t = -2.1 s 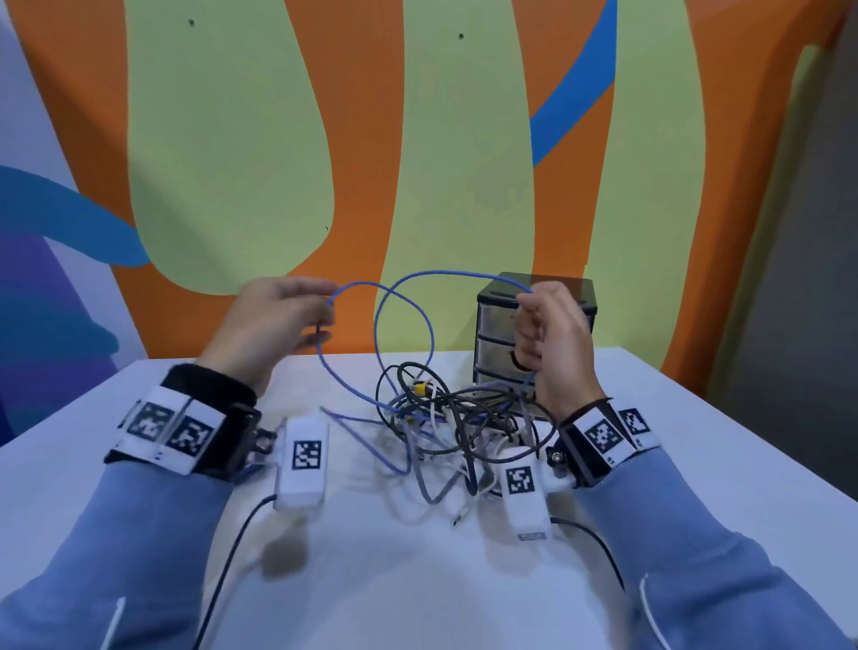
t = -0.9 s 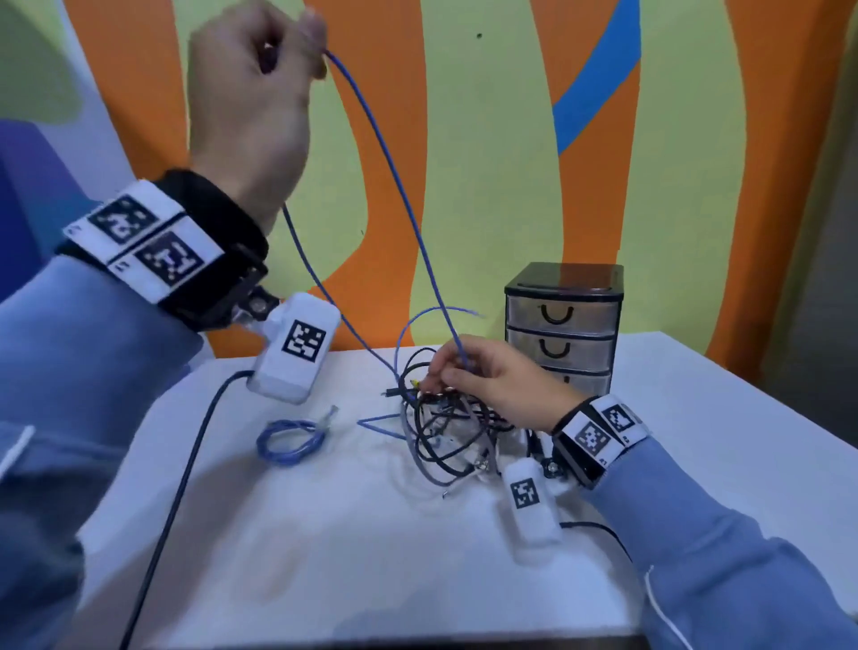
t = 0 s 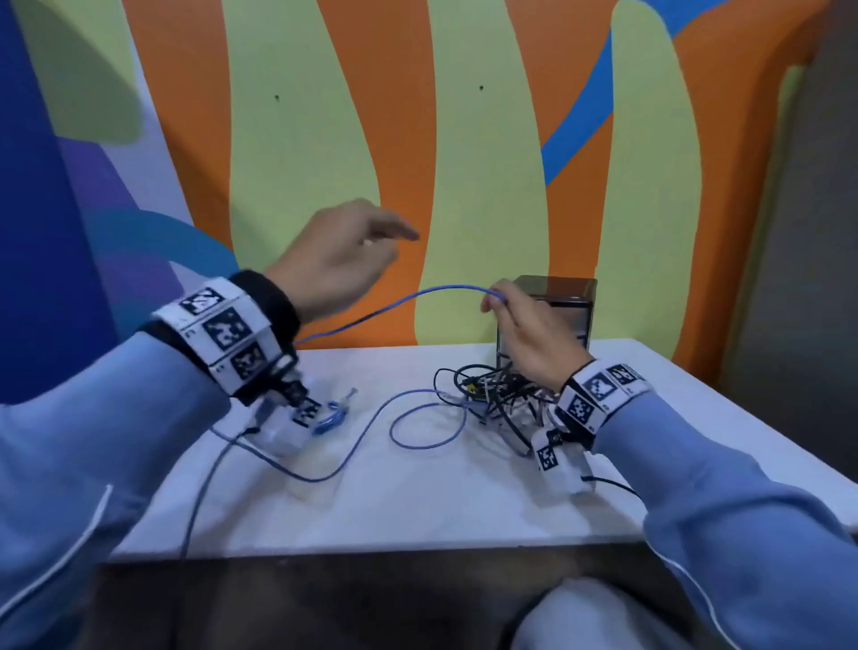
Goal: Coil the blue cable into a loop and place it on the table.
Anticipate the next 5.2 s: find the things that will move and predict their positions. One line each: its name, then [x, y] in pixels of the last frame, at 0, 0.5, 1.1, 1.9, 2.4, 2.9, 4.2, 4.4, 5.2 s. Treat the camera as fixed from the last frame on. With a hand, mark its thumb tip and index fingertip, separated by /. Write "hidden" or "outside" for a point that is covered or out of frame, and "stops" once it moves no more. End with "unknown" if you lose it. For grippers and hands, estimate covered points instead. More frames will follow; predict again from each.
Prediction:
blue ethernet cable: [395, 304] [489, 284] [362, 368] [385, 423] [330, 313] [332, 275] [491, 357] [461, 365] [464, 416]
tangled pile of cables: [503, 399] [497, 428] [519, 431] [468, 450] stops
left hand: [384, 248]/[414, 234] [465, 228]/[456, 266] [357, 284]/[345, 321] [137, 280]/[148, 291] [256, 301]/[220, 241] [240, 237]/[265, 278] [435, 478]/[450, 407] [475, 509]/[473, 485] [429, 464]/[447, 455]
right hand: [493, 297]/[486, 312] [483, 394]/[480, 379] [539, 387]/[518, 388] [460, 288]/[432, 282] [376, 261]/[354, 263] [419, 325]/[416, 374] [495, 282]/[451, 263] [451, 300]/[441, 263] [459, 360]/[417, 341]

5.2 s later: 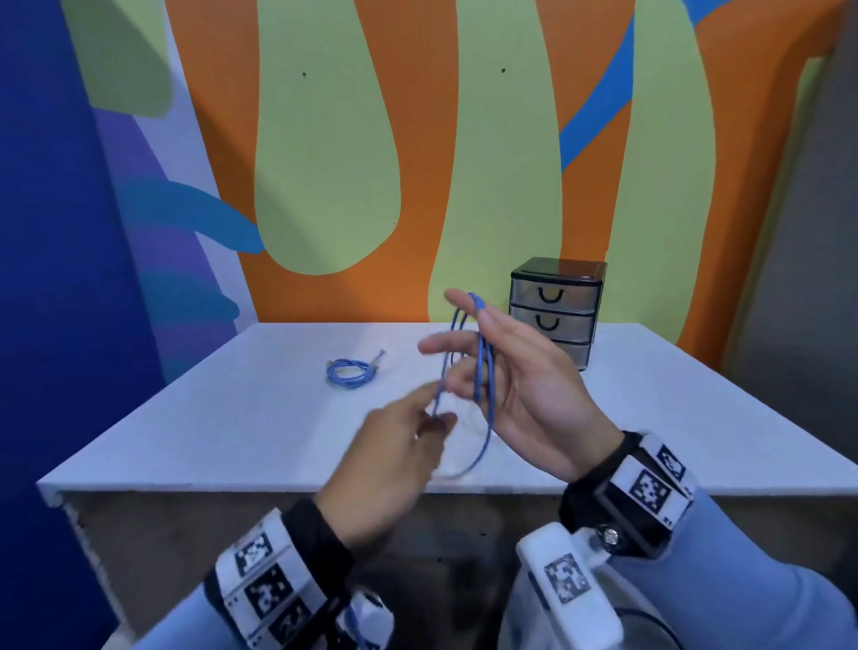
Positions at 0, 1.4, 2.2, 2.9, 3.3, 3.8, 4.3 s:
blue ethernet cable: [483, 369] [466, 385] [469, 401] [410, 431] [430, 463] [448, 421] [420, 410]
left hand: [448, 413]/[464, 406] [489, 493]/[482, 503] [431, 442]/[447, 421] [453, 443]/[426, 431] [443, 376]/[405, 431] [397, 365]/[416, 349] [396, 370]/[428, 372]
right hand: [481, 315]/[443, 300] [462, 342]/[449, 308] [464, 354]/[417, 343] [431, 433]/[456, 449] [431, 398]/[445, 437] [472, 357]/[492, 397] [449, 345]/[464, 387]

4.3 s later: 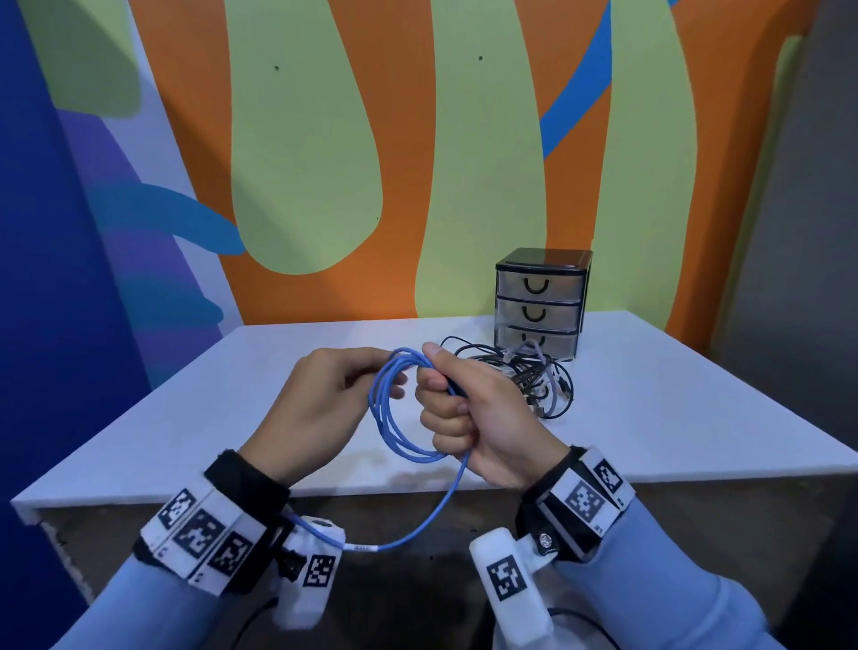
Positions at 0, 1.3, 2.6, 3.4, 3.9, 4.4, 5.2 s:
blue ethernet cable: [402, 409] [431, 365] [431, 365] [399, 364] [416, 378] [419, 365] [446, 321]
left hand: [377, 369]/[409, 370] [417, 352]/[415, 359] [391, 362]/[411, 353] [382, 350]/[377, 338] [414, 393]/[410, 358] [409, 386]/[427, 368] [375, 305]/[382, 304]
right hand: [429, 341]/[445, 384] [466, 324]/[441, 364] [482, 311]/[479, 354] [444, 329]/[414, 360] [448, 329]/[434, 375] [452, 322]/[444, 363] [477, 292]/[470, 313]

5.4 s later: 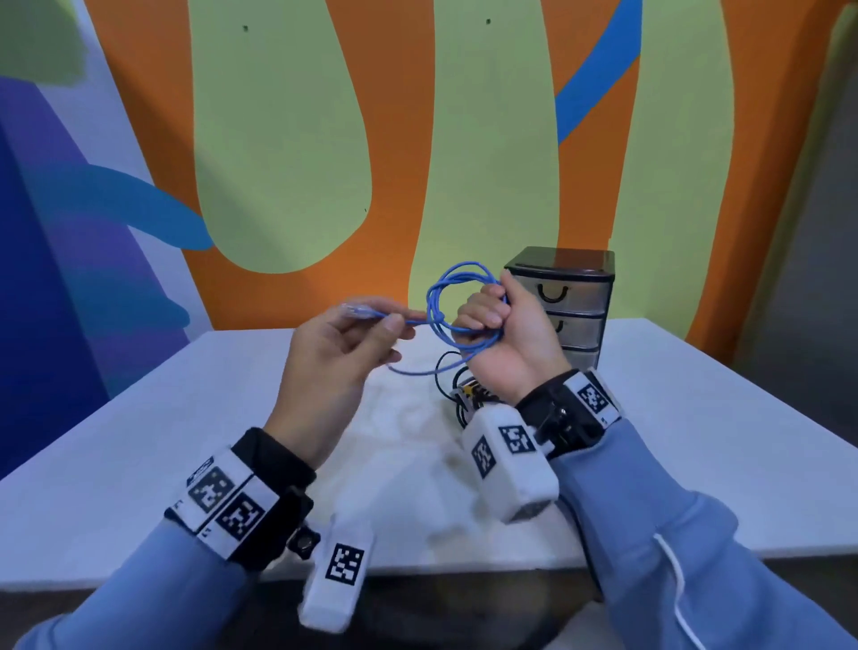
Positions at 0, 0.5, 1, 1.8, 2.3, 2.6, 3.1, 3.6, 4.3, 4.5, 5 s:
blue ethernet cable: [463, 308] [448, 308] [451, 318] [449, 327] [479, 304] [483, 295] [470, 301] [457, 293] [427, 318] [428, 319] [446, 299]
left hand: [397, 320]/[403, 316] [426, 346]/[437, 351] [445, 274]/[441, 290] [439, 282]/[443, 294] [456, 295]/[436, 320] [474, 324]/[458, 328] [469, 334]/[474, 319] [457, 320]/[461, 294] [412, 295]/[427, 284] [426, 295]/[431, 281] [423, 316]/[418, 313]
right hand: [500, 273]/[497, 295] [474, 279]/[461, 288] [464, 277]/[494, 309] [472, 274]/[472, 305] [510, 274]/[482, 271] [504, 280]/[471, 271] [480, 262]/[457, 265] [473, 259]/[449, 272] [436, 286]/[436, 278] [449, 297]/[428, 304] [468, 284]/[460, 284]

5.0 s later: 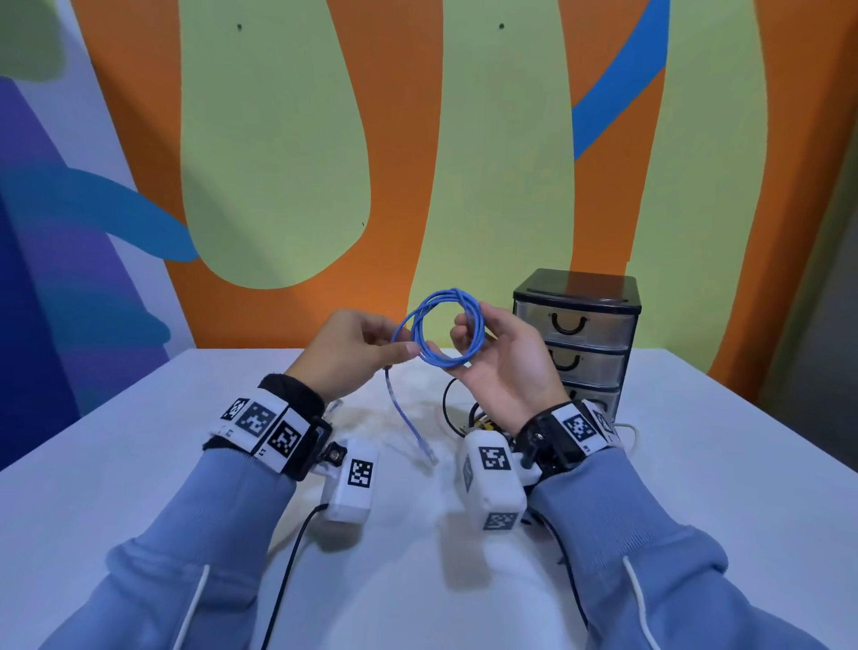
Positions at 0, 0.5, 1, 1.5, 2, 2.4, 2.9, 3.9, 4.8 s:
left hand: [420, 347]/[415, 342] [391, 312]/[396, 309] [422, 334]/[411, 310] [422, 328]/[415, 314] [447, 355]/[442, 288] [407, 352]/[434, 291] [417, 288]/[427, 293] [404, 333]/[414, 333] [442, 330]/[442, 341]
right hand: [472, 312]/[463, 312] [461, 311]/[441, 306] [469, 306]/[448, 307] [455, 308]/[440, 320] [463, 303]/[445, 314] [450, 304]/[435, 316] [457, 308]/[436, 316] [465, 309]/[453, 310] [474, 312]/[462, 312]

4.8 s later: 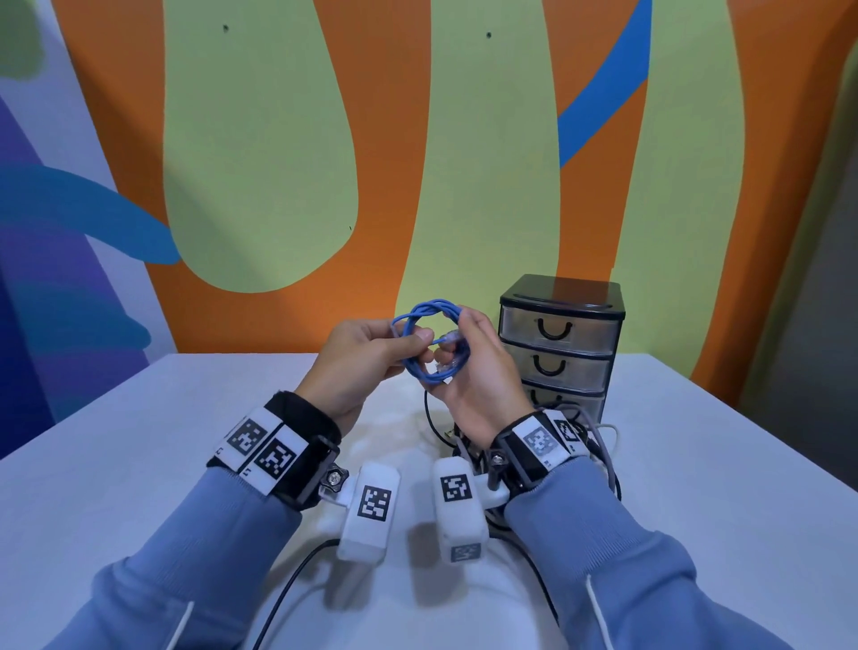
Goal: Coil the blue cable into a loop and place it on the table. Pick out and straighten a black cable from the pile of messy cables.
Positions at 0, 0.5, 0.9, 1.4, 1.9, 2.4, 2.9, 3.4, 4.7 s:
blue ethernet cable: [432, 342] [435, 336] [419, 334] [433, 353] [352, 318] [320, 362] [297, 393] hidden hidden
tangled pile of cables: [570, 436] [570, 436] [570, 436] [570, 436] [570, 436] [570, 436] [484, 421] [488, 408] [479, 410]
thin black cable with yellow plug: hidden hidden hidden hidden [434, 395] [450, 395] [435, 335] [456, 294] [424, 280]
left hand: [429, 335]/[429, 347] [431, 336]/[430, 302] [410, 321]/[395, 295] [425, 323]/[419, 336] [325, 318]/[312, 308] [284, 350]/[283, 351] [300, 370]/[286, 370] [449, 337]/[443, 337] [412, 306]/[417, 255]
right hand: [461, 317]/[449, 317] [465, 316]/[450, 321] [450, 310]/[430, 305] [455, 307]/[430, 304] [424, 344]/[429, 319] [453, 428]/[477, 443] [435, 341]/[437, 360] [487, 310]/[485, 327] [459, 323]/[446, 323]

